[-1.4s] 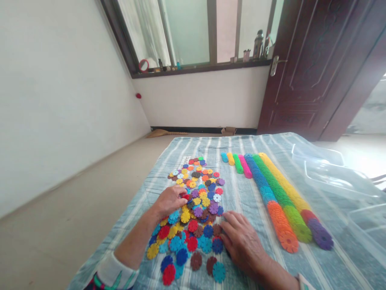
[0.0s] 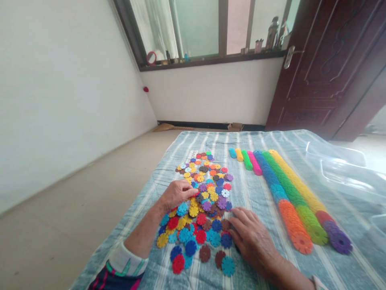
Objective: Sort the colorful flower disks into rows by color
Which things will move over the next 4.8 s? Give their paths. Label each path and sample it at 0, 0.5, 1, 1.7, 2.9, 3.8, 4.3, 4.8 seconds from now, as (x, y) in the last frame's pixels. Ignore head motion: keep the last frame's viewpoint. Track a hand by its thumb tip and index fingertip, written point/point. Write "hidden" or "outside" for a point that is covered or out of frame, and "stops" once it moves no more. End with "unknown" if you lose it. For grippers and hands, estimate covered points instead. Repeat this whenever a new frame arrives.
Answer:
light blue flower disk: (195, 185) (195, 185) hidden hidden (210, 182) (207, 176) (209, 178) (210, 175)
left hand: (195, 189)/(190, 197) (189, 184)/(192, 185) (193, 186)/(195, 184) (205, 179)/(206, 182) (206, 185)/(205, 186) (205, 177)/(208, 177) (206, 178)/(208, 181) (207, 176)/(210, 176)

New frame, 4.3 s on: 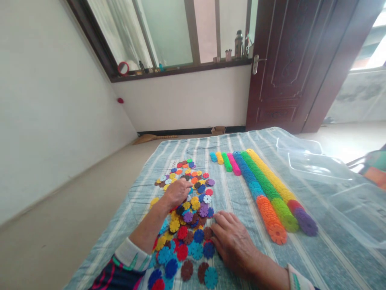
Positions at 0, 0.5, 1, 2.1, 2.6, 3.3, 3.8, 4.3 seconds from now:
light blue flower disk: (191, 189) (190, 186) (210, 162) (214, 159) (214, 159) (214, 163) stops
light blue flower disk: (163, 229) (163, 229) (163, 229) (163, 229) (163, 229) (163, 229) (164, 227) (165, 222)
left hand: (188, 189)/(191, 191) (188, 187)/(192, 186) (208, 164)/(210, 164) (210, 162)/(211, 162) (209, 161)/(210, 162) (163, 217)/(159, 221) (157, 239)/(157, 240) (164, 228)/(166, 227)
right hand: (212, 236)/(212, 239) (210, 235)/(211, 238) (206, 233)/(211, 235) (203, 229)/(210, 231) (202, 230)/(210, 233) (213, 236)/(213, 241) (214, 237)/(215, 241) (211, 235)/(213, 239)

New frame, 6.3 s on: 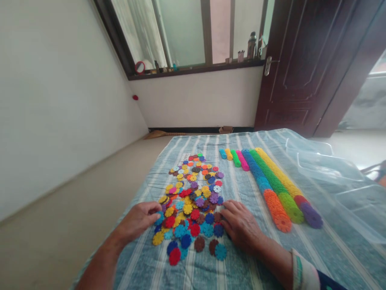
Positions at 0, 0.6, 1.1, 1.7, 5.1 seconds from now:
light blue flower disk: (160, 217) (161, 222) (161, 217) (161, 217) (222, 156)
left hand: (160, 216)/(160, 219) (157, 226)/(156, 227) (158, 223)/(161, 219) (162, 219)/(152, 220) (221, 135)/(224, 142)
right hand: (221, 220)/(221, 222) (224, 221)/(222, 223) (222, 221)/(222, 223) (219, 219)/(220, 220) (210, 214)/(217, 215)

